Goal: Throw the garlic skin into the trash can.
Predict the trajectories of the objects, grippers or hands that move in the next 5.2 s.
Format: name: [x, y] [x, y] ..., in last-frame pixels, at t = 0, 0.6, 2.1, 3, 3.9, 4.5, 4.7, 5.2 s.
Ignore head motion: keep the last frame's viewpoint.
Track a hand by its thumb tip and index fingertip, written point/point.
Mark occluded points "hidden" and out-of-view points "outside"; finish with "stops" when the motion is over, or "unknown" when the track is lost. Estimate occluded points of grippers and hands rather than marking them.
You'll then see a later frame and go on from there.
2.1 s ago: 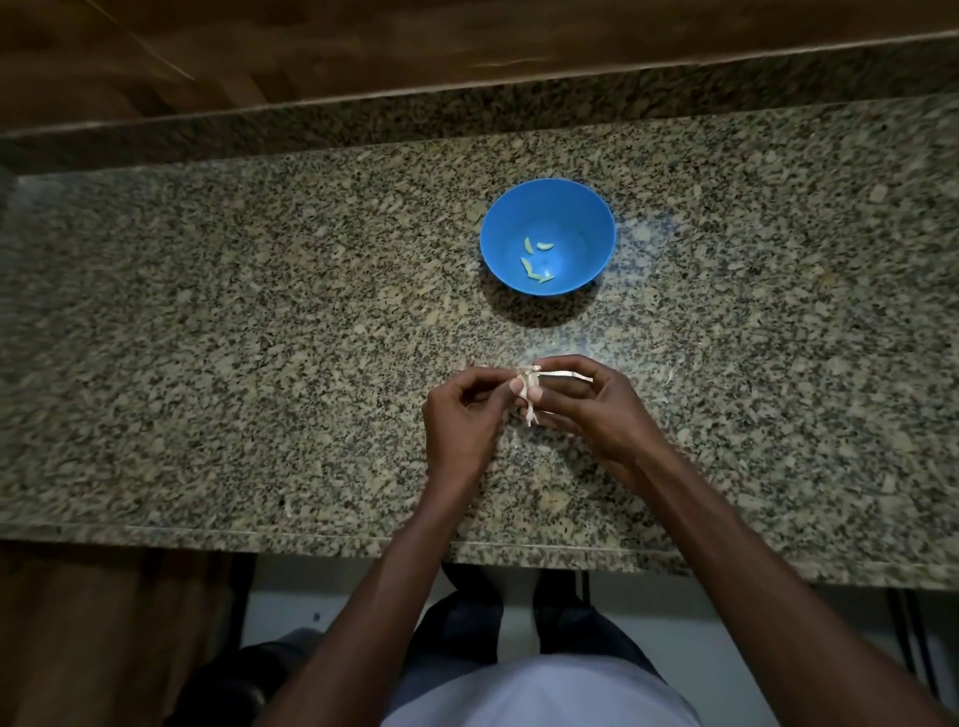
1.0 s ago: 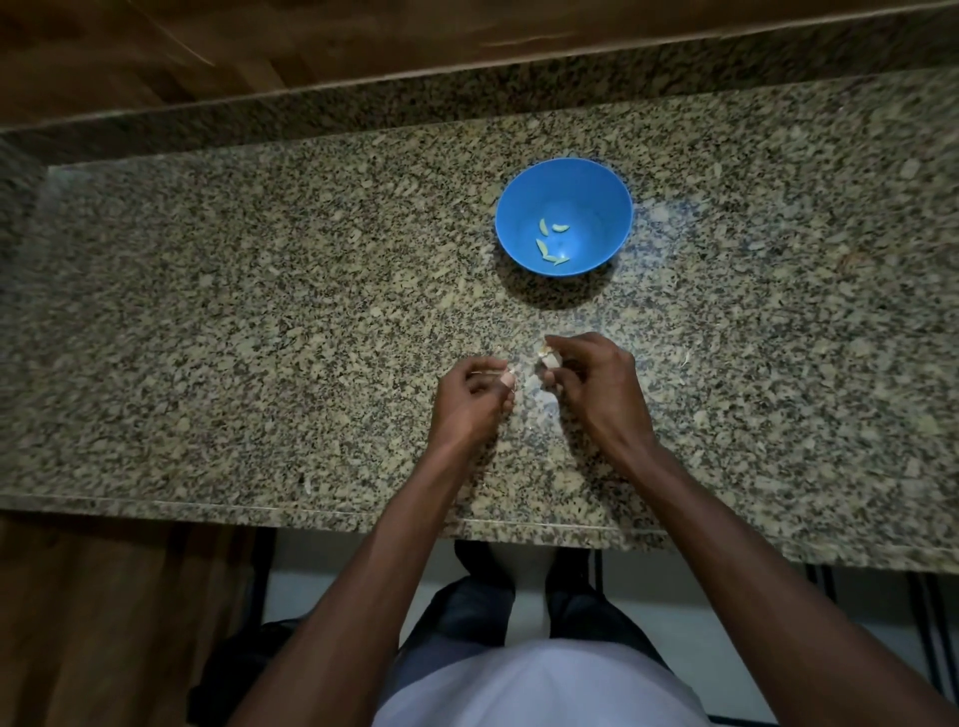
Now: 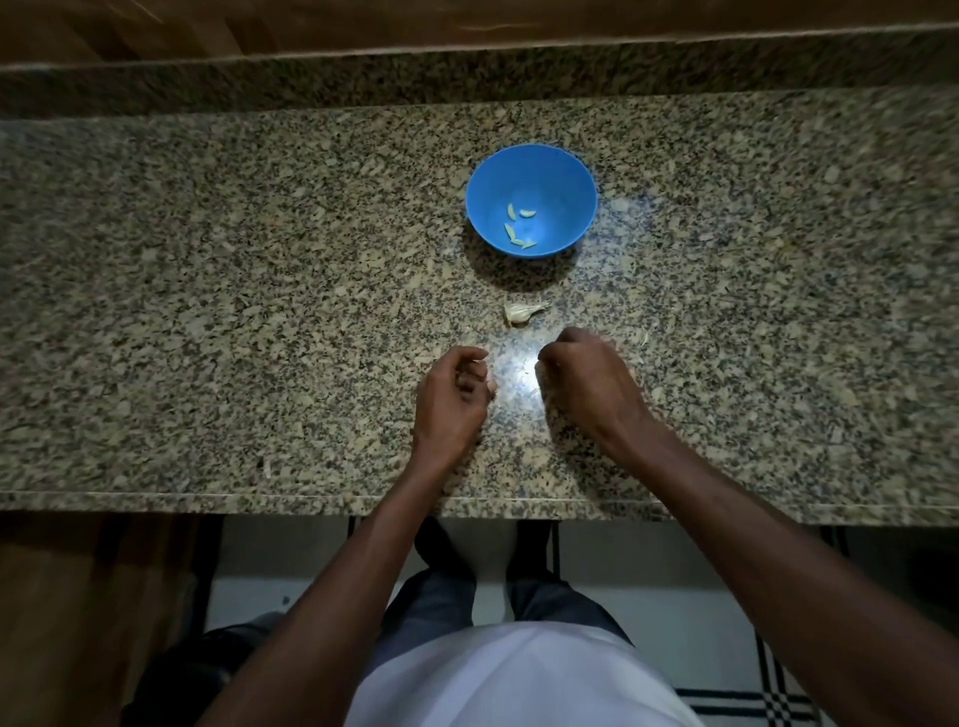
left hand: [488, 382]/[483, 355] [499, 375]/[490, 358] [496, 361]/[499, 361] [509, 356]/[459, 335] [515, 368]/[474, 342] [509, 374]/[491, 351] [507, 369]/[502, 356] [504, 351]/[498, 352]
right hand: [550, 365]/[547, 373] [545, 362]/[539, 355] [545, 358]/[533, 355] [511, 358]/[514, 357] [521, 361]/[517, 338] [521, 362]/[513, 349] [518, 364]/[517, 348] [511, 358]/[513, 342]

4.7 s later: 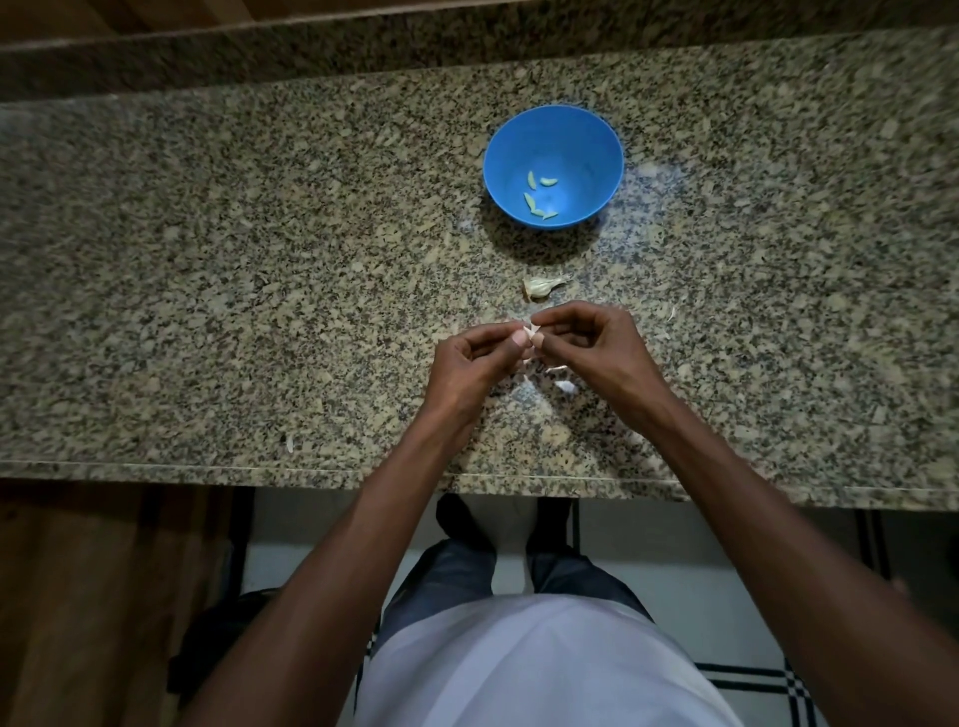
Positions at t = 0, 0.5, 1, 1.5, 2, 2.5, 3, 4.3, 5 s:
garlic clove: [529, 333] [529, 333] [528, 336] [532, 341] [534, 334] [544, 334] [543, 337] [598, 291] hidden
papery garlic skin: hidden hidden hidden hidden hidden hidden [536, 331] [508, 341] [466, 342]
left hand: [525, 345]/[521, 332] [522, 327]/[516, 328] [523, 329]/[534, 337] [527, 339]/[530, 342] [529, 333]/[538, 342] [539, 337]/[531, 339] [537, 342]/[530, 339] [501, 344]/[492, 343] [466, 345]/[462, 338]
right hand: [537, 339]/[536, 323] [530, 334]/[532, 317] [533, 340]/[531, 322] [535, 348]/[530, 327] [540, 345]/[537, 324] [549, 342]/[548, 331] [546, 347]/[550, 329] [611, 298]/[598, 284] [546, 331]/[540, 323]

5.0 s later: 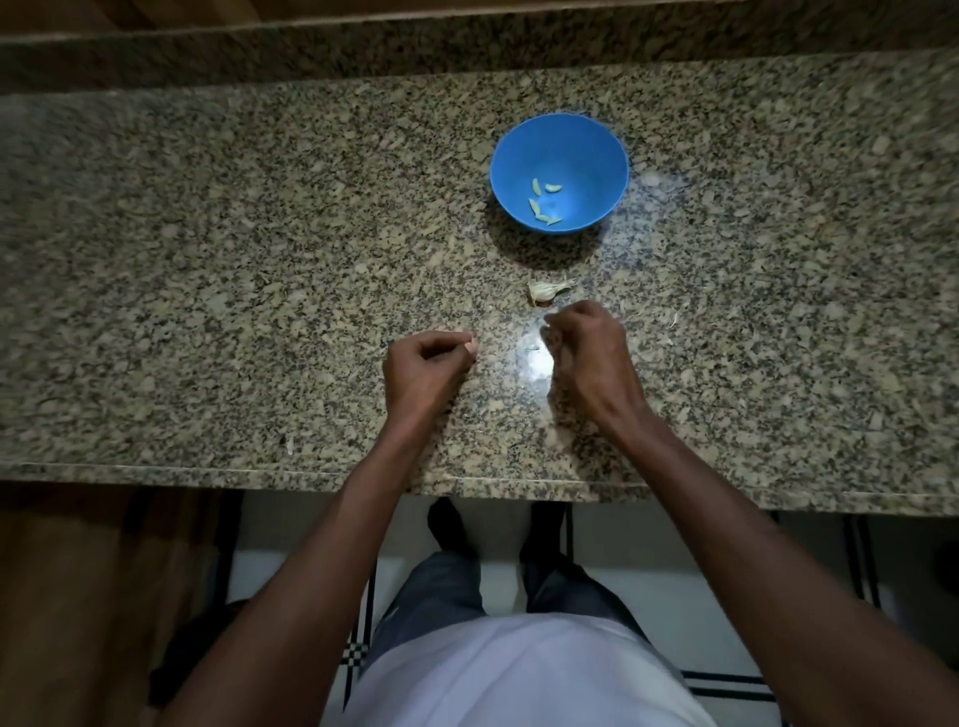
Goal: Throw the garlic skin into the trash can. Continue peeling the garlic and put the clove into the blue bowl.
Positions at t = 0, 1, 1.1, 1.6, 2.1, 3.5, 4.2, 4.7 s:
papery garlic skin: [472, 345] [450, 365] [441, 369] [195, 534] outside hidden hidden hidden
left hand: [473, 347]/[468, 340] [451, 370]/[446, 363] [444, 374]/[440, 365] [194, 538]/[185, 528] outside [223, 713]/[230, 712] [80, 676]/[86, 656] [359, 398]/[366, 393]
right hand: [552, 335]/[546, 327] [545, 389]/[535, 383] [547, 384]/[534, 379] [237, 490]/[230, 484] outside [214, 713]/[211, 705] [85, 626]/[101, 585] [476, 387]/[480, 368]

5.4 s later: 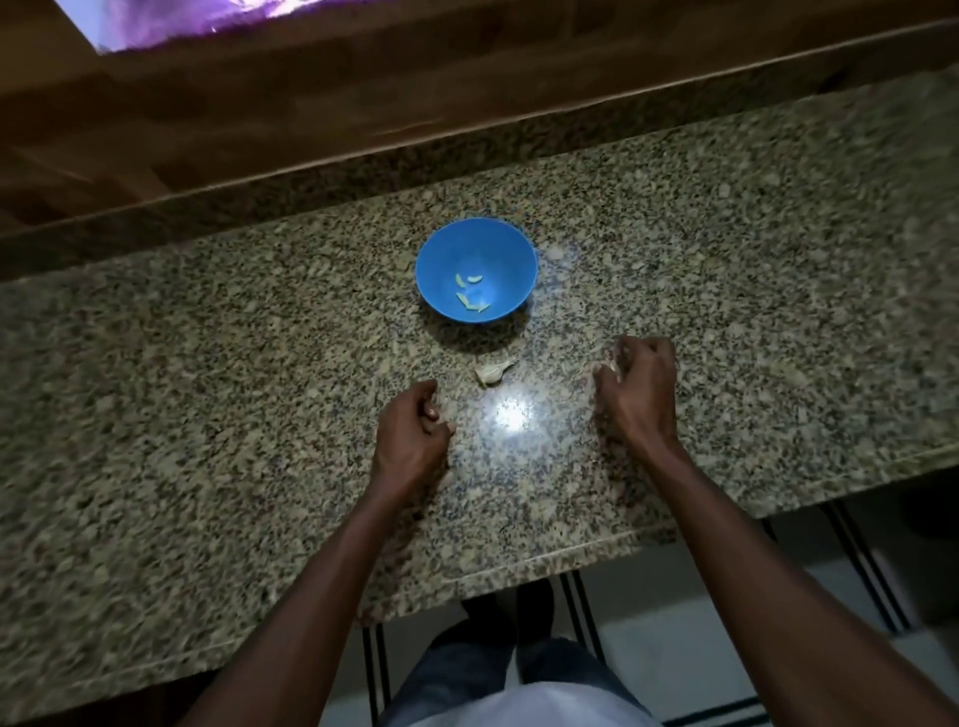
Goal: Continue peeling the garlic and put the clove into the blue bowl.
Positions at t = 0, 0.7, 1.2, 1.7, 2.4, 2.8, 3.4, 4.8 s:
garlic bulb: [491, 373] [491, 373] [491, 373] [491, 369] [489, 366] [491, 383] [488, 397] [481, 379]
garlic clove: hidden hidden [548, 339] [463, 303] stops
left hand: [448, 424]/[436, 386] [451, 423]/[436, 383] [444, 417]/[441, 394] [504, 381]/[483, 359] [485, 380]/[478, 373] [493, 390]/[481, 389] [496, 401]/[482, 399] [464, 430]/[455, 427]
right hand: [606, 366]/[619, 343] [536, 384]/[552, 374] [548, 330]/[546, 331] [507, 271]/[497, 268] [494, 374]/[484, 362] [494, 395]/[491, 374] [492, 408]/[489, 389] [495, 384]/[494, 379]

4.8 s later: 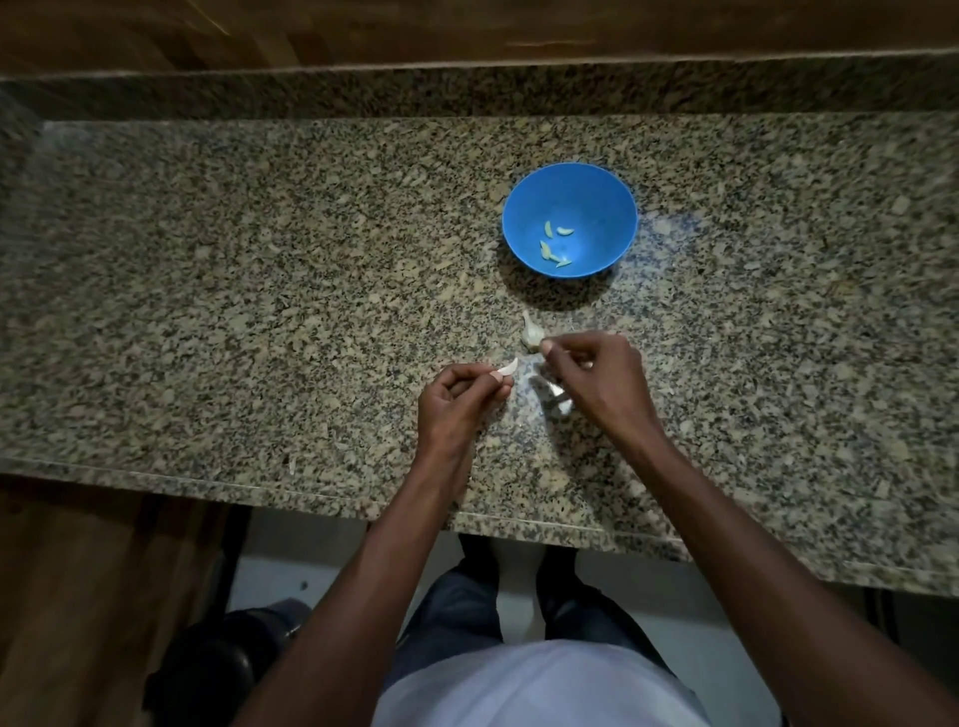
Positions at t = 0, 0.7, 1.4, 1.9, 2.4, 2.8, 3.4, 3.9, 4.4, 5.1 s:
garlic clove: [508, 367] [532, 381] hidden hidden [531, 383] [537, 385] [538, 386] [530, 365] [534, 370] [530, 373]
left hand: [499, 379]/[491, 374] [487, 374]/[470, 357] [504, 385]/[492, 358] [507, 393]/[493, 355] [524, 393]/[524, 369] [524, 384]/[530, 374] [527, 395]/[533, 393] [528, 373]/[527, 369] [531, 372]/[529, 377] [524, 376]/[522, 378]
right hand: [545, 344]/[546, 339] [546, 382]/[538, 373] [558, 376]/[564, 398] [542, 378]/[549, 400] [543, 389]/[539, 384] [545, 391]/[539, 389] [554, 381]/[545, 375] [536, 372]/[536, 367] [537, 380]/[538, 371] [531, 385]/[534, 369]

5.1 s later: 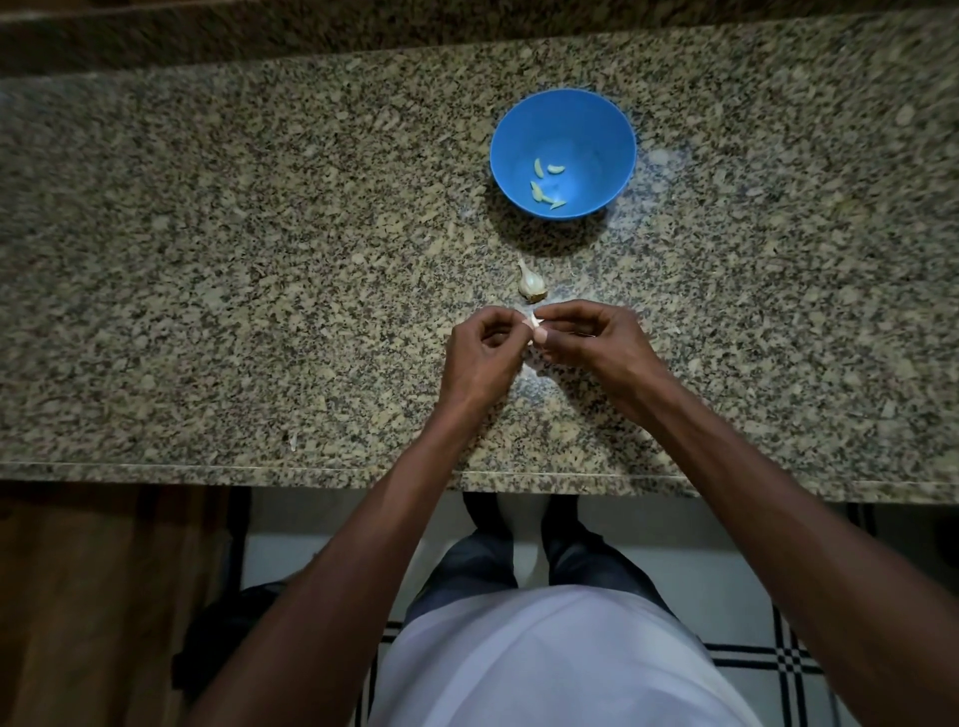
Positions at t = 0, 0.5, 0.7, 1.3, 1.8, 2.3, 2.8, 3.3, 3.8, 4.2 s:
garlic clove: [535, 324] [533, 322] [533, 325] [523, 332] [525, 329] [536, 339] [536, 347] [535, 339] [532, 340] [534, 332]
left hand: [528, 327]/[527, 330] [524, 330]/[526, 329] [529, 332]/[536, 335] [521, 342]/[520, 337] [525, 332]/[514, 332] [505, 349]/[511, 333] [529, 353]/[525, 338] [530, 342]/[523, 337] [521, 342]/[525, 343] [524, 330]/[528, 335]

